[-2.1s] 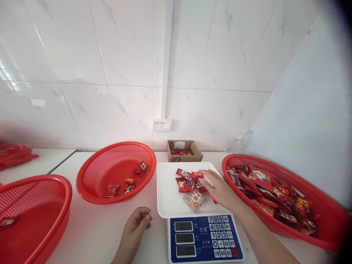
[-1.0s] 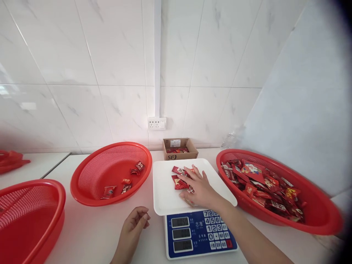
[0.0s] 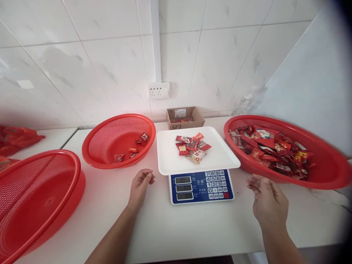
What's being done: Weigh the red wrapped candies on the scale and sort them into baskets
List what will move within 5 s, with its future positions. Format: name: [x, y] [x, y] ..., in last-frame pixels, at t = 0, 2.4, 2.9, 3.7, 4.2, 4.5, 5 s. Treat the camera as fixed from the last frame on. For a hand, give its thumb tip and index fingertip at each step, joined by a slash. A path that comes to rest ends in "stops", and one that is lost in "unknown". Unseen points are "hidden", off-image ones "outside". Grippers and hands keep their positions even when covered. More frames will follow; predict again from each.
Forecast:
red plastic basket: [119, 140] [53, 254] [3, 202] stops
red plastic basket: [36, 202] [36, 202] [36, 202] [36, 202] [36, 202] [36, 202] [110, 148]
beige snack packet: [197, 155] [197, 155] [197, 155] [195, 156] [194, 157] [193, 138] [99, 157]
left hand: [151, 172]/[152, 172] [69, 179]/[86, 163] [116, 160]/[115, 151] [151, 173]/[153, 163] [133, 180]/[137, 176] [133, 173]/[134, 162] [138, 174]/[141, 164]

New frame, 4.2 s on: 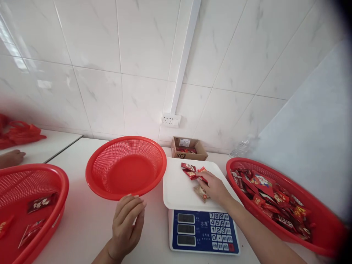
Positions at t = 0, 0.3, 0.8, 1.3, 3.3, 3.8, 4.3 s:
beige snack packet: [201, 193] [203, 173] [107, 172] stops
long red snack packet: hidden hidden hidden hidden [267, 177] [207, 164] [204, 166]
left hand: [139, 208]/[148, 205] [138, 198]/[141, 187] [142, 202]/[149, 190] [135, 203]/[147, 194] unknown
right hand: [199, 179]/[193, 175] [205, 161]/[203, 159] [158, 161]/[162, 148] [185, 170]/[183, 167] [279, 182]/[271, 179] [209, 169]/[203, 167] [200, 175]/[195, 172]

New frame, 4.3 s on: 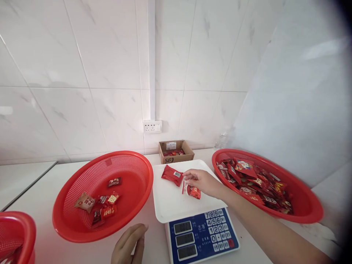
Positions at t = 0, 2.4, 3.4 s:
right hand: [188, 178]/[183, 176] [235, 170]/[231, 162] [202, 167]/[199, 164]

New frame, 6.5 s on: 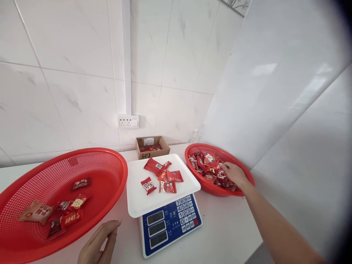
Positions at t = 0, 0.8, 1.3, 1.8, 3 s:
right hand: [220, 163]/[224, 170] [183, 159]/[186, 166] [192, 168]/[191, 161] [149, 187]/[149, 174] [156, 184]/[158, 169]

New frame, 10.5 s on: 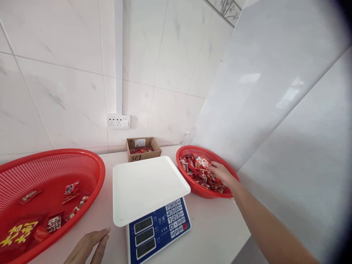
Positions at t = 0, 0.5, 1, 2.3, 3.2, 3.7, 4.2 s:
dark red candy packet: hidden [202, 178] [206, 156] [157, 192] stops
right hand: [207, 165]/[204, 165] [201, 186]/[198, 174] [200, 164]/[200, 162] [160, 170]/[156, 169] [163, 173]/[161, 168] [204, 184]/[204, 181] [204, 183]/[204, 178]

